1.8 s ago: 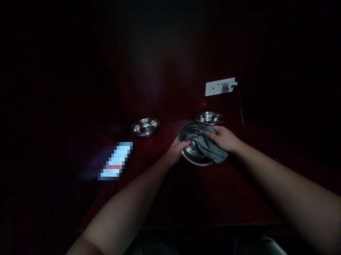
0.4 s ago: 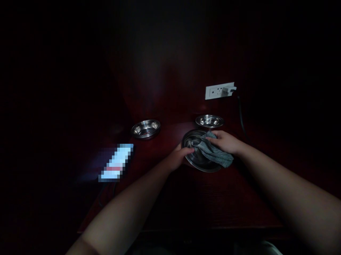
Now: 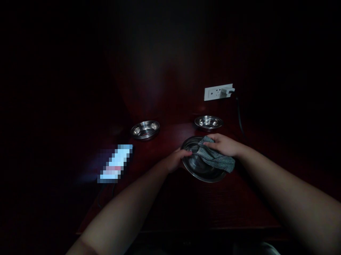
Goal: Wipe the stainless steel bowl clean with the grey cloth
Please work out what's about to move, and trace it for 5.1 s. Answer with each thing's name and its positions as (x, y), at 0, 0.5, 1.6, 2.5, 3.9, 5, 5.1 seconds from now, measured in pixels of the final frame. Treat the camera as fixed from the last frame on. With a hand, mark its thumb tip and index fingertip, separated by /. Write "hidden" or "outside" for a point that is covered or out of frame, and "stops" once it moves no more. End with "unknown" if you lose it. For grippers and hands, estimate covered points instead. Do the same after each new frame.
stainless steel bowl: (204, 159) (203, 158) (194, 144) (199, 155) (192, 146) (196, 143) (196, 142)
grey cloth: (216, 156) (215, 155) (206, 149) (213, 155) (205, 151) (208, 146) (207, 146)
left hand: (193, 153)/(198, 149) (191, 147)/(199, 151) (185, 139)/(186, 137) (188, 144)/(196, 149) (182, 139)/(188, 137) (184, 138)/(189, 136) (190, 142)/(187, 133)
right hand: (202, 145)/(203, 147) (201, 143)/(202, 146) (202, 138)/(201, 140) (202, 143)/(201, 145) (199, 139)/(198, 141) (204, 135)/(203, 136) (204, 134)/(203, 136)

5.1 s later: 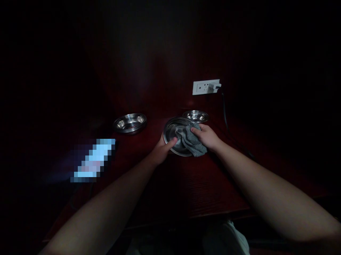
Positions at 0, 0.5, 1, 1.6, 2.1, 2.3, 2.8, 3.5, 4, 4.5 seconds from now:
left hand: (176, 137)/(174, 128) (174, 139)/(174, 132) (175, 141)/(176, 137) (175, 142)/(176, 134) (176, 142)/(177, 133) (176, 142)/(178, 135) (175, 141)/(178, 137) (178, 142)/(180, 133) stops

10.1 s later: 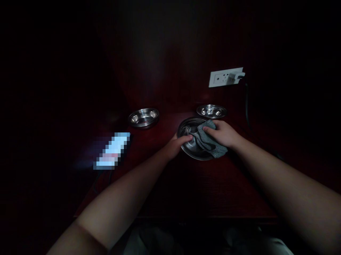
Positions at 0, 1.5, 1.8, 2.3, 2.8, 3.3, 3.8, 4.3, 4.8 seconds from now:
left hand: (194, 137)/(196, 128) (193, 137)/(196, 128) (194, 138)/(196, 129) (194, 138)/(197, 128) (195, 139)/(198, 132) (185, 127)/(192, 125) (193, 134)/(195, 128) stops

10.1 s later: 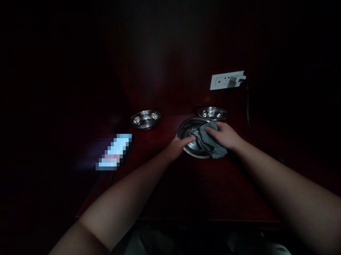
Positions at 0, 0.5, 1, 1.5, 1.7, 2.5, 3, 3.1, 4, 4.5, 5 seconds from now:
left hand: (195, 138)/(196, 132) (195, 137)/(196, 132) (195, 137)/(196, 132) (195, 137)/(197, 132) (196, 137)/(197, 132) (196, 137)/(196, 131) (196, 138)/(196, 132) (196, 137)/(196, 132) (193, 133)/(197, 130) (195, 135)/(193, 125) (195, 135)/(196, 130)

